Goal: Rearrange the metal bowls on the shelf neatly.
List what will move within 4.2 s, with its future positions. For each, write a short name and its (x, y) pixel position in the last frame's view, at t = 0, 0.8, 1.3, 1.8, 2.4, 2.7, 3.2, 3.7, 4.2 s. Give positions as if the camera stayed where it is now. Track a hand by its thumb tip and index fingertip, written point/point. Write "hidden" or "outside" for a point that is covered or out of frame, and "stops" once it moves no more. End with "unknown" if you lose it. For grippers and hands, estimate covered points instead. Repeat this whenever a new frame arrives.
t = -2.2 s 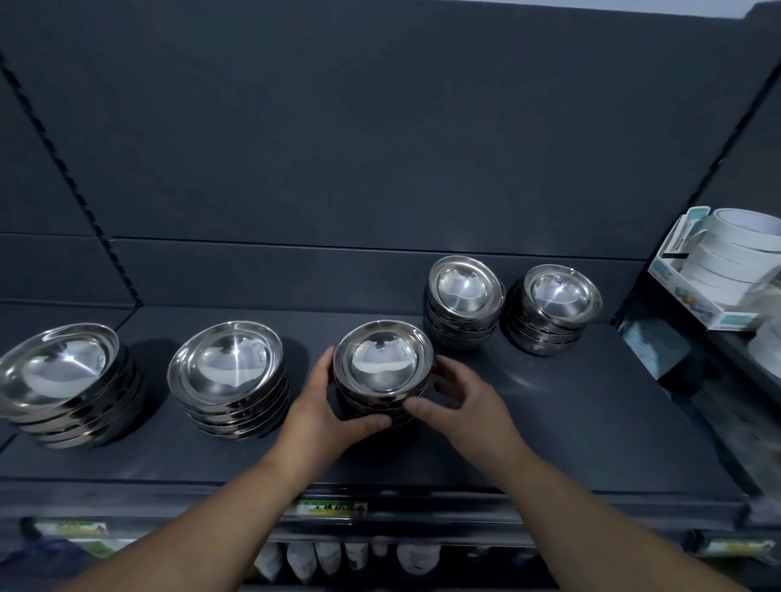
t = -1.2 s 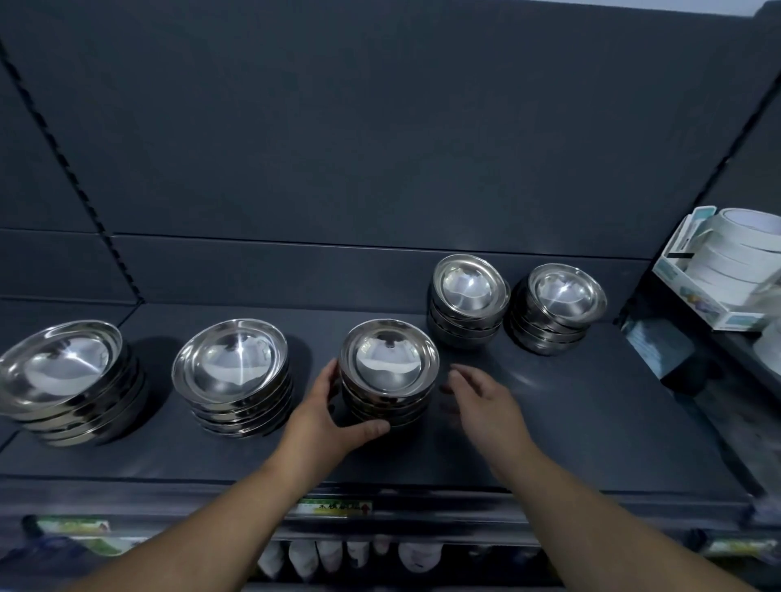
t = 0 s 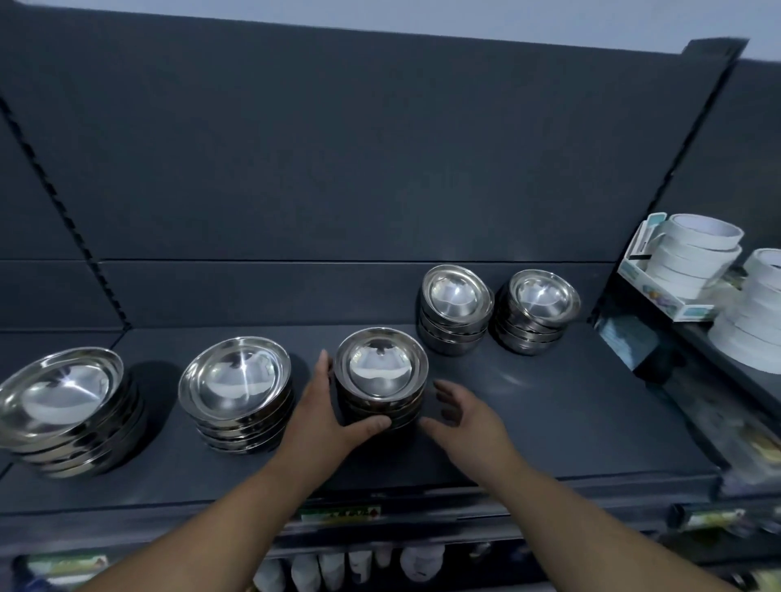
stack of steel bowls: (454, 309) (454, 309) (456, 304) (479, 337) (516, 370) stops
left hand: (391, 423)/(323, 345) (515, 343)/(468, 338) (458, 313)/(441, 308) (489, 352)/(458, 342) (510, 388)/(499, 371) (499, 372)/(486, 366) (480, 356)/(485, 374) (493, 355)/(477, 344) (488, 352)/(473, 341)
right hand: (418, 422)/(431, 384) (520, 349)/(520, 344) (485, 313)/(479, 320) (517, 347)/(506, 354) (560, 379)/(545, 393) (561, 364)/(547, 353) (553, 377)/(542, 375) (552, 379)/(540, 378) (549, 376)/(538, 359)

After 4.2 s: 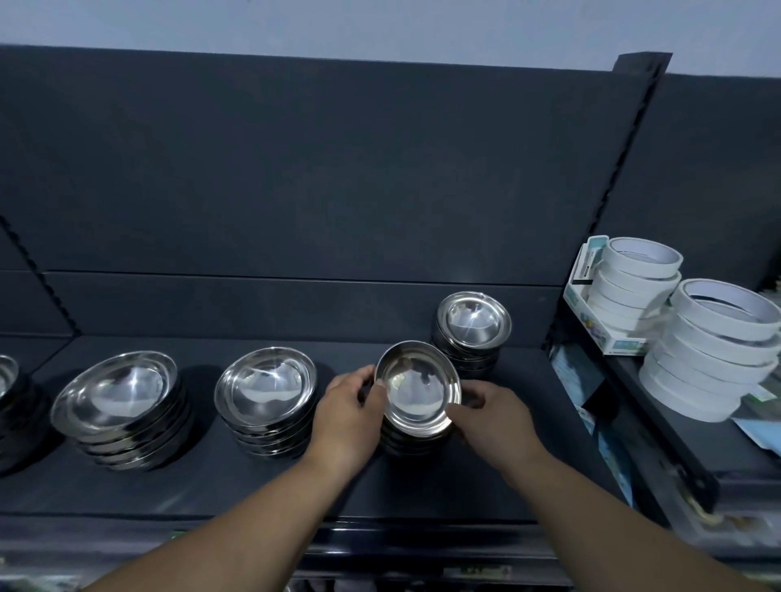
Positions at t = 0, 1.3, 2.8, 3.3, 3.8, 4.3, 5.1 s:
stack of steel bowls: (472, 331) (472, 331) (472, 331) (472, 331) (472, 328) (507, 337) (535, 394)
left hand: (380, 379)/(376, 366) (416, 438)/(376, 362) (413, 445)/(353, 359) (448, 315)/(422, 283) (457, 324)/(443, 326) (491, 337)/(480, 333) (516, 383)/(491, 373)
right hand: (447, 408)/(441, 388) (431, 440)/(440, 362) (443, 437)/(449, 381) (492, 351)/(515, 338) (474, 343)/(504, 321) (503, 360)/(527, 330) (549, 398)/(547, 383)

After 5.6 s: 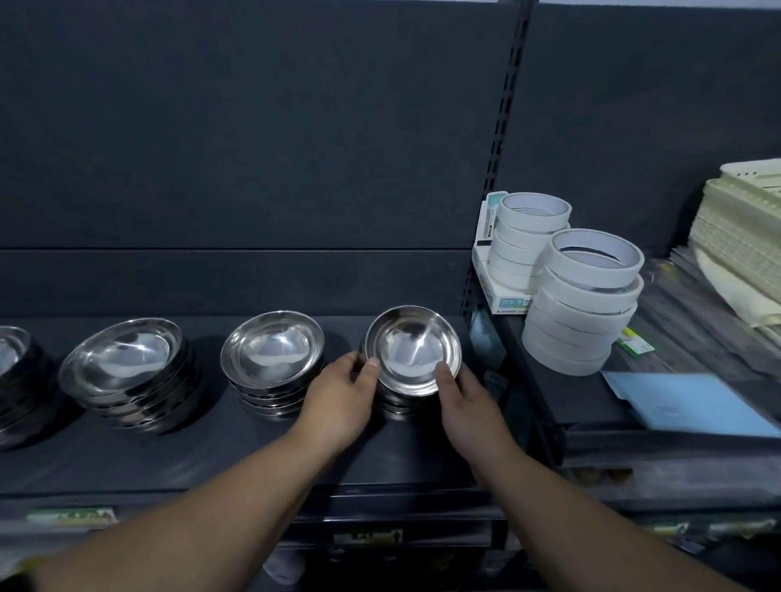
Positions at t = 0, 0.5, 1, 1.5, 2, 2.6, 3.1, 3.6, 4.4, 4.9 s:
left hand: (372, 357)/(367, 357) (372, 358)/(361, 344) (378, 363)/(360, 346) (408, 401)/(363, 335) (406, 395)/(358, 328) (408, 399)/(359, 332) (415, 419)/(358, 348) (412, 427)/(359, 350) (400, 405)/(348, 334) (402, 415)/(346, 333)
right hand: (439, 361)/(434, 348) (423, 362)/(428, 342) (432, 353)/(451, 326) (448, 348)/(437, 338) (451, 351)/(440, 351) (445, 359)/(445, 338) (446, 366)/(446, 343) (427, 414)/(436, 368) (420, 402)/(439, 351) (418, 412)/(441, 353)

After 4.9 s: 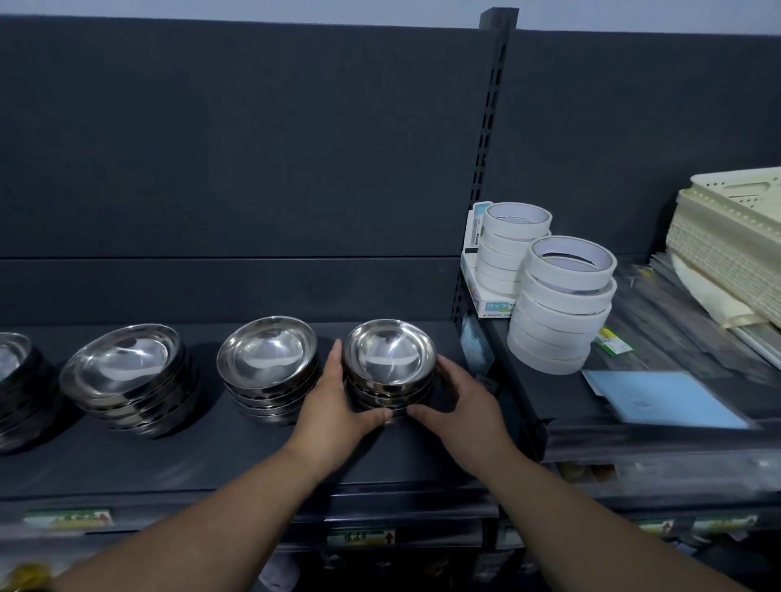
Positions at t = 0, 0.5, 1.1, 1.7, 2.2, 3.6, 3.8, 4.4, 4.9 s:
stack of steel bowls: (389, 366) (391, 367) (388, 369) (387, 367) (389, 370) (391, 383) stops
left hand: (392, 414)/(338, 336) (391, 413)/(339, 333) (394, 419)/(337, 337) (392, 408)/(333, 341) (385, 416)/(347, 365) (385, 408)/(333, 353) (340, 397)/(317, 361) (221, 366)/(233, 362) (210, 386)/(220, 375)
right hand: (407, 411)/(430, 355) (407, 418)/(429, 359) (429, 393)/(434, 345) (413, 410)/(433, 352) (400, 429)/(424, 364) (406, 403)/(445, 349) (402, 361)/(425, 315) (279, 359)/(331, 358) (254, 374)/(291, 365)

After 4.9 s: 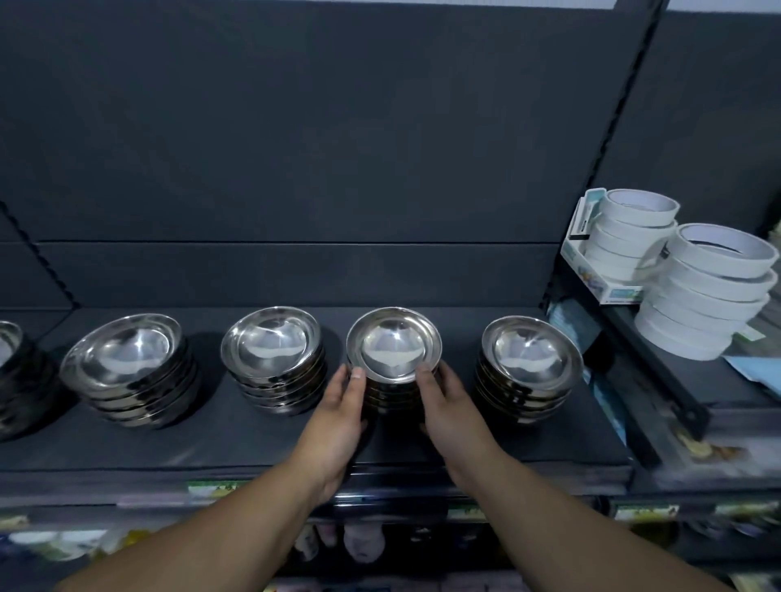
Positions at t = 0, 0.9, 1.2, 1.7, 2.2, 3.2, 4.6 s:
stack of steel bowls: (20, 378) (20, 378) (20, 378) outside outside (20, 374) (11, 399)
stack of steel bowls: (131, 369) (131, 369) (131, 369) (98, 376) (40, 382) (122, 381) (122, 381)
left hand: (360, 367)/(350, 358) (193, 419)/(188, 434) (124, 405)/(93, 408) (111, 370)/(136, 375) (112, 372)/(122, 369) (132, 384)/(79, 337) (371, 365)/(376, 367)
right hand: (413, 357)/(423, 349) (292, 416)/(330, 390) (266, 346)/(330, 357) (259, 361)/(314, 357) (187, 408)/(317, 355) (234, 420)/(314, 363) (498, 401)/(572, 363)

